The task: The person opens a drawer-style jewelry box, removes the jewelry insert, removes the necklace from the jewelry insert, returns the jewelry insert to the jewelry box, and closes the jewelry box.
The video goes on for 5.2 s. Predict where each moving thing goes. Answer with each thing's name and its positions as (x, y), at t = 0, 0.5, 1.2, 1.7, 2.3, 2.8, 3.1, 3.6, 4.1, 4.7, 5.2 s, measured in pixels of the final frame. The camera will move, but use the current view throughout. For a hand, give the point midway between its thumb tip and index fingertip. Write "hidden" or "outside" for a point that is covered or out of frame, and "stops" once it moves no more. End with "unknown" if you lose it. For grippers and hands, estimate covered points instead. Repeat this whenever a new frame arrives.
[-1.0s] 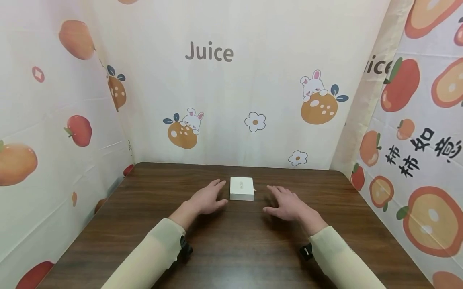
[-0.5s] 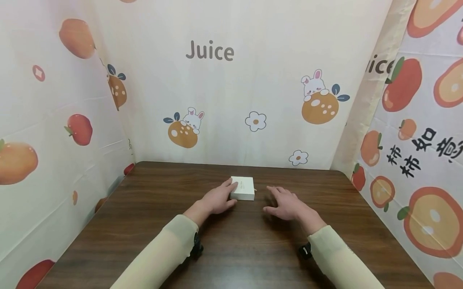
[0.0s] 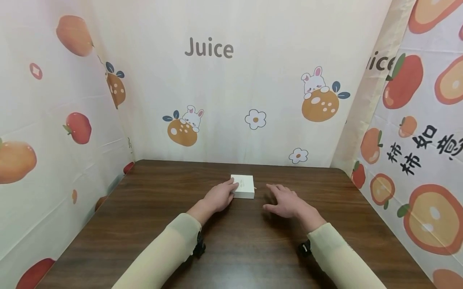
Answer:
right hand: (266, 197) (264, 197) (262, 192) (256, 192) (256, 192) (257, 192) (257, 192) (259, 192) (260, 193) stops

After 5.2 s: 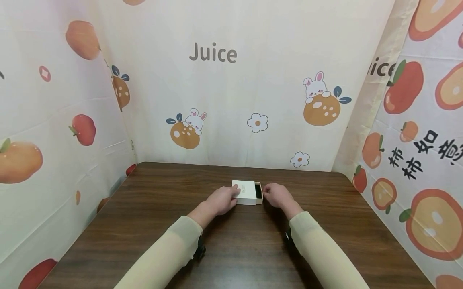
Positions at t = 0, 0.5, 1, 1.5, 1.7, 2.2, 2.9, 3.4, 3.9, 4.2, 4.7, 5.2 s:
right hand: (265, 196) (268, 196) (270, 197) (272, 197) (274, 197) (275, 197) (277, 198) (277, 198) (277, 194) (273, 187) (269, 190) (270, 192)

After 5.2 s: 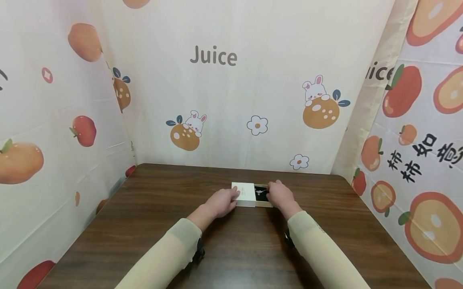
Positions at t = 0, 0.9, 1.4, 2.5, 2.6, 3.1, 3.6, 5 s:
black square jewelry insert: (262, 193) (263, 191) (263, 191) (269, 179) (269, 176) (266, 168) (258, 164) (252, 168)
silver pendant necklace: (260, 193) (259, 190) (260, 190) (267, 175) (267, 173) (264, 166) (256, 162) (250, 167)
left hand: (239, 198) (239, 198) (239, 199) (238, 199) (239, 199) (239, 199) (239, 198) (238, 188)
right hand: (269, 195) (270, 187) (271, 195) (278, 179) (278, 176) (275, 169) (268, 165) (261, 171)

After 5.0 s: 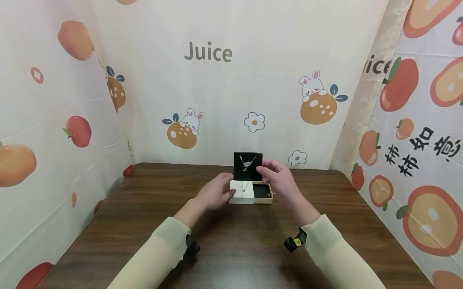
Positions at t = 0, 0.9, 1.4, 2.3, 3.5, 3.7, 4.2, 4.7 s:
silver pendant necklace: (247, 165) (247, 167) (247, 165) (246, 165) (238, 153) (236, 150) (227, 140) (220, 133)
left hand: (236, 185) (237, 160) (247, 168) (245, 168) (237, 153) (234, 150) (225, 140) (218, 133)

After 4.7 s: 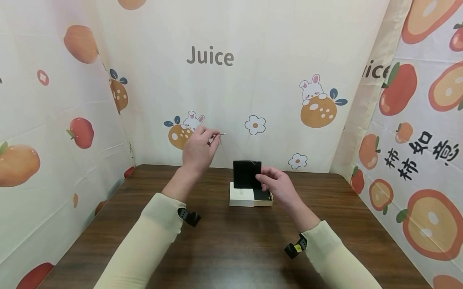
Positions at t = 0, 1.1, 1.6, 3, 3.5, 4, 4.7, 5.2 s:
silver pendant necklace: (221, 136) (206, 126) (203, 126) (176, 144) (169, 147) (165, 153) (167, 164) (175, 184)
left hand: (219, 136) (205, 124) (200, 125) (171, 144) (164, 148) (160, 154) (161, 164) (168, 178)

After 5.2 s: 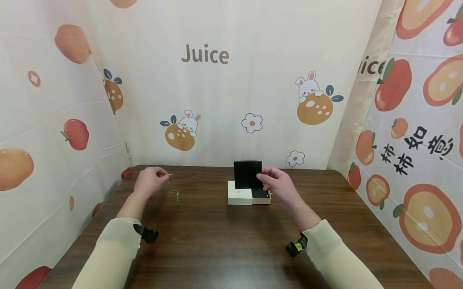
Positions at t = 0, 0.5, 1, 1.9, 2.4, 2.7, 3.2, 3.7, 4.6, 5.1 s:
black square jewelry insert: (248, 175) (249, 175) (250, 175) (251, 173) (251, 174) (251, 175) (253, 173) (257, 175) (260, 181) (263, 186)
silver pendant necklace: (172, 184) (175, 193) stops
left hand: (165, 178) (170, 193) (171, 198) (192, 188) (224, 191) (233, 195) stops
right hand: (258, 176) (259, 176) (261, 177) (261, 175) (261, 176) (261, 176) (264, 174) (266, 174) (269, 179) (273, 185)

